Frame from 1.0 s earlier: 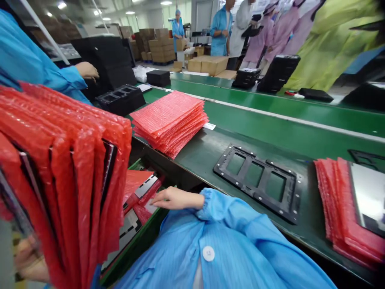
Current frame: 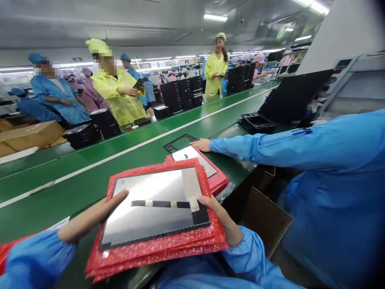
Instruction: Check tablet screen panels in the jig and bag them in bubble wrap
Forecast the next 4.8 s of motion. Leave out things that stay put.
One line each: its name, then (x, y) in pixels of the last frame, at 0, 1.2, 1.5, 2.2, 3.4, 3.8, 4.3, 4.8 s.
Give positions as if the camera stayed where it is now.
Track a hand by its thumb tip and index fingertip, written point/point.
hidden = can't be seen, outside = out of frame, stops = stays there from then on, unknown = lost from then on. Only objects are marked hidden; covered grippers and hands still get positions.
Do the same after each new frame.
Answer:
stack of panels in red bubble bags: (158, 221) (188, 166) (178, 159) (184, 164) (165, 176) stops
tablet screen panel: (155, 207) (197, 164) (195, 164) (197, 164) (192, 161) (189, 162) (186, 159) (124, 257)
black plastic tablet frame: (179, 143) (179, 143) (179, 143) (148, 158) (138, 227) (138, 226) (128, 225) (112, 223)
left hand: (127, 192)/(135, 198) (172, 139)/(178, 152) (157, 145)/(150, 146) (134, 153)/(135, 156) (110, 233)/(110, 223) (109, 233)/(111, 228) (93, 234)/(99, 228) (63, 264)/(82, 248)
right hand: (198, 197)/(190, 190) (239, 116)/(233, 118) (218, 159)/(217, 157) (207, 188)/(211, 198) (218, 168)/(224, 171) (202, 162)/(212, 160) (203, 157)/(206, 149) (149, 214)/(147, 228)

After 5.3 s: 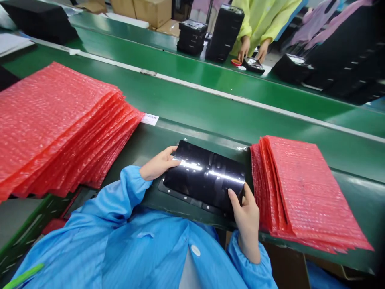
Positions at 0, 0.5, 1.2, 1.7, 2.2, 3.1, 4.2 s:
left hand: (185, 160)/(186, 149) (183, 165)/(181, 156) (181, 167)/(178, 154) (180, 168)/(179, 157) (177, 164)/(180, 156) (182, 177)/(179, 155) (170, 152)/(172, 141)
right hand: (228, 190)/(241, 180) (227, 192)/(241, 182) (226, 194)/(240, 184) (225, 192)/(238, 183) (223, 190)/(230, 176) (202, 167)/(204, 157) (247, 193)/(246, 180)

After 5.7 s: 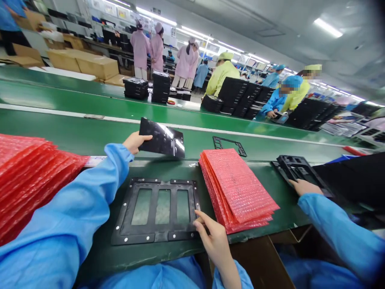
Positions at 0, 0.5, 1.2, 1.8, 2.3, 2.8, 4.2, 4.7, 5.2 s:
tablet screen panel: (162, 139) (151, 142) (151, 147) stops
white phone-sized device: hidden hidden hidden hidden hidden hidden outside outside (280, 222)
left hand: (156, 137)/(154, 136) (152, 141)/(148, 138) (193, 202)/(198, 189) stops
right hand: (198, 223)/(194, 213) (210, 235)/(203, 220) (232, 183)/(237, 174) (233, 174)/(239, 175) (227, 156)/(245, 168) outside outside outside (287, 223)/(280, 219)

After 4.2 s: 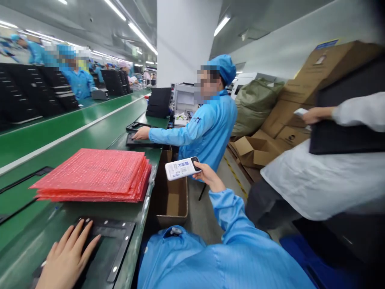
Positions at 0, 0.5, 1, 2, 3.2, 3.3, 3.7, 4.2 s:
black plastic tablet frame: (21, 194) (21, 194) (21, 194) (21, 194) hidden outside outside outside
white phone-sized device: (183, 168) (178, 160) (153, 158) (152, 162) stops
right hand: (192, 162)/(189, 167) (188, 162)/(184, 164) (154, 154)/(152, 156) (109, 246)/(108, 249) (99, 224)/(95, 219) (99, 221)/(95, 217) (100, 215)/(95, 213) (106, 228)/(99, 232)

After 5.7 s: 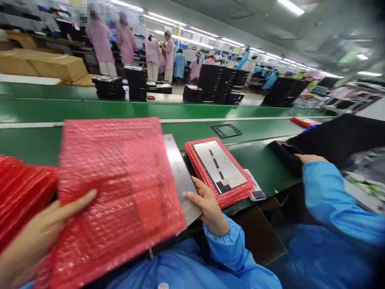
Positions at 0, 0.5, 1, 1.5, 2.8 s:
tablet screen panel: (182, 181) (179, 173) (169, 217) (147, 193) (157, 200)
right hand: (187, 194)/(185, 177) (194, 181)/(196, 170) (184, 198)/(178, 192) (188, 185)/(171, 194) (177, 197)/(187, 180)

